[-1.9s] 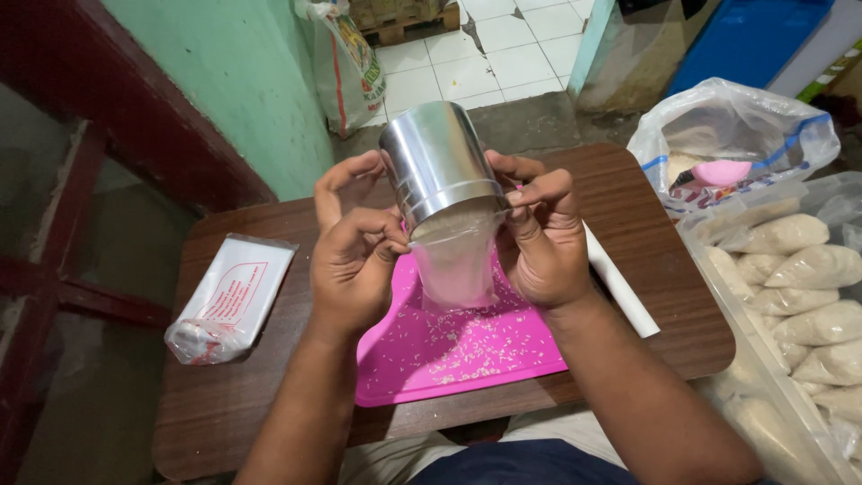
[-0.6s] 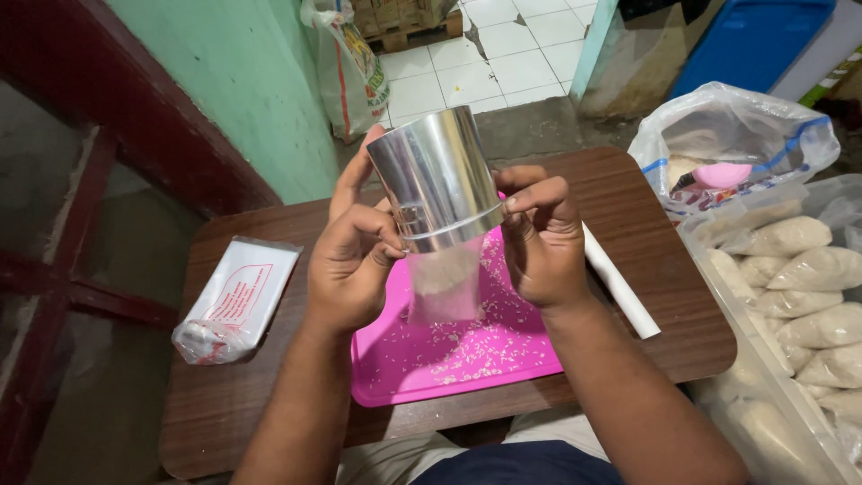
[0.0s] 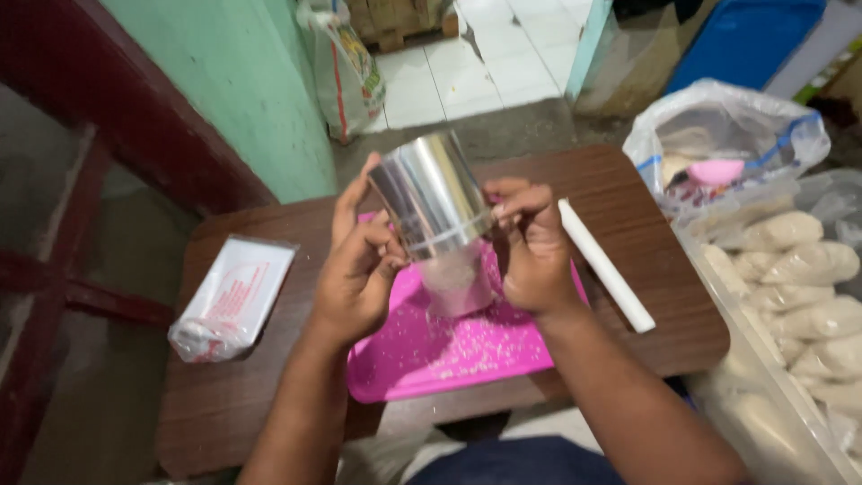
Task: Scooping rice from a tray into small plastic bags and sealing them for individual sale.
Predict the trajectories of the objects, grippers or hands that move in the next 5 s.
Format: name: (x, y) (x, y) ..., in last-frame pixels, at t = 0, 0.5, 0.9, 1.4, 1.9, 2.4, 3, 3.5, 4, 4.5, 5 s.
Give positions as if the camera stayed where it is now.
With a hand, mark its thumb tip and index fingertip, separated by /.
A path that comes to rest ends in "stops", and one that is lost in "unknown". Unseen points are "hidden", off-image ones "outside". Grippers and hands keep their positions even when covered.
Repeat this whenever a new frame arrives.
stainless steel cup: (431, 194) (486, 163) (399, 233) (380, 255) (457, 255) (498, 268) stops
small clear plastic rice bag: (455, 282) (460, 283) (476, 310) (458, 312) (454, 312) (450, 308) (440, 316) (445, 311) (446, 308) (454, 276) (467, 291)
left hand: (407, 256)/(402, 258) (426, 282)/(417, 290) (412, 330)/(437, 345) (397, 322)/(413, 337) (399, 320)/(419, 307) (414, 277)/(410, 259) (481, 327)/(463, 296) (469, 312)/(464, 285) (443, 290)/(454, 284) (442, 252)/(454, 225) (485, 263)/(492, 232)
right hand: (504, 219)/(503, 220) (535, 157)/(550, 163) (411, 205)/(415, 201) (373, 245)/(371, 243) (456, 236)/(443, 222) (469, 280)/(475, 281) (406, 309)/(437, 283) (474, 296)/(454, 260) (510, 310)/(506, 268) (487, 320)/(525, 272) (482, 341)/(530, 286)

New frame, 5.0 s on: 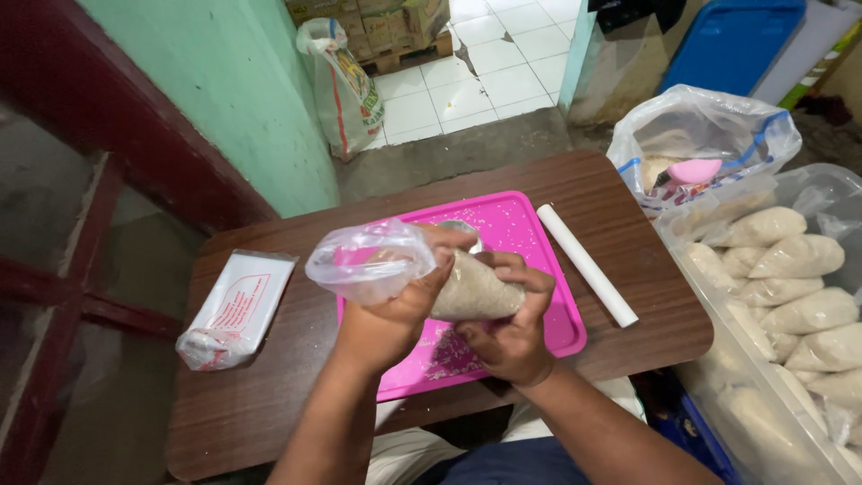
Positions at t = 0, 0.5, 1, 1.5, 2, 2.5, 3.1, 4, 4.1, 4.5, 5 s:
small clear plastic rice bag: (444, 280) (430, 277) (451, 312) (442, 320) (409, 306) (426, 318) (443, 366) (500, 360) (497, 355) (481, 362) (477, 312)
left hand: (457, 251)/(465, 224) (405, 229)/(452, 223) (433, 278)/(486, 268) (398, 295)/(437, 270) (329, 249)/(411, 258) (366, 261)/(433, 287) (468, 396)/(463, 424) (471, 391)/(451, 368) (452, 377)/(457, 363) (469, 378)/(455, 364) (452, 342)/(445, 349)
right hand: (462, 327)/(506, 274) (443, 327)/(500, 299) (486, 326)/(518, 278) (532, 283)/(459, 383) (442, 355)/(461, 279) (519, 318)/(449, 377) (464, 370)/(424, 359) (511, 394)/(515, 329) (490, 411)/(480, 405) (494, 355)/(504, 357) (470, 381)/(470, 356)

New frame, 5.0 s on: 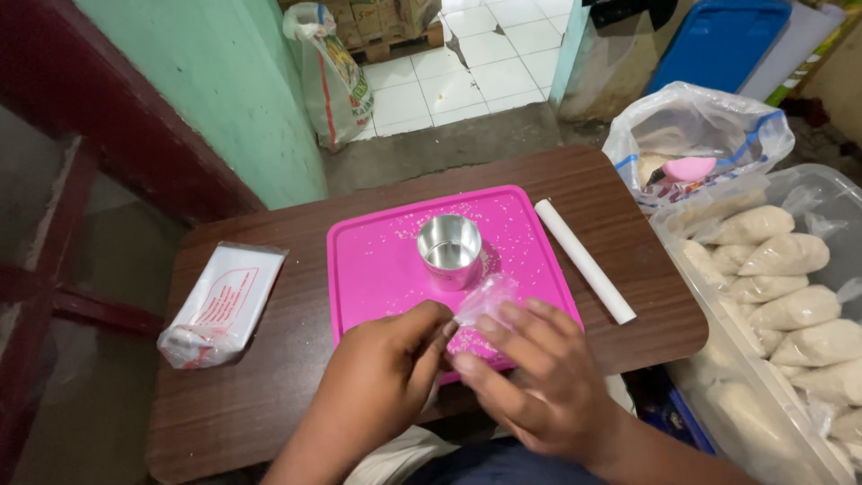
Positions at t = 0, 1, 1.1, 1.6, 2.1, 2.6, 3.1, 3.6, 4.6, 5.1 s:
small clear plastic rice bag: (477, 307) (490, 350) (487, 337) (482, 359) (456, 425) (459, 378) (446, 381) (433, 384) (376, 314) (377, 314)
left hand: (451, 338)/(444, 345) (465, 365)/(479, 353) (457, 359)/(468, 359) (475, 364)/(477, 389) (465, 386)/(470, 390) (476, 363)/(477, 350) (476, 386)/(487, 360) (455, 376)/(450, 371) (381, 290)/(377, 289) (384, 299)/(380, 297)
right hand: (470, 378)/(472, 353) (496, 324)/(520, 349) (500, 341)/(520, 331) (501, 358)/(497, 347) (508, 375)/(540, 366) (484, 380)/(499, 380) (472, 384)/(505, 391) (467, 382)/(451, 350) (379, 282)/(383, 275) (383, 292)/(387, 288)

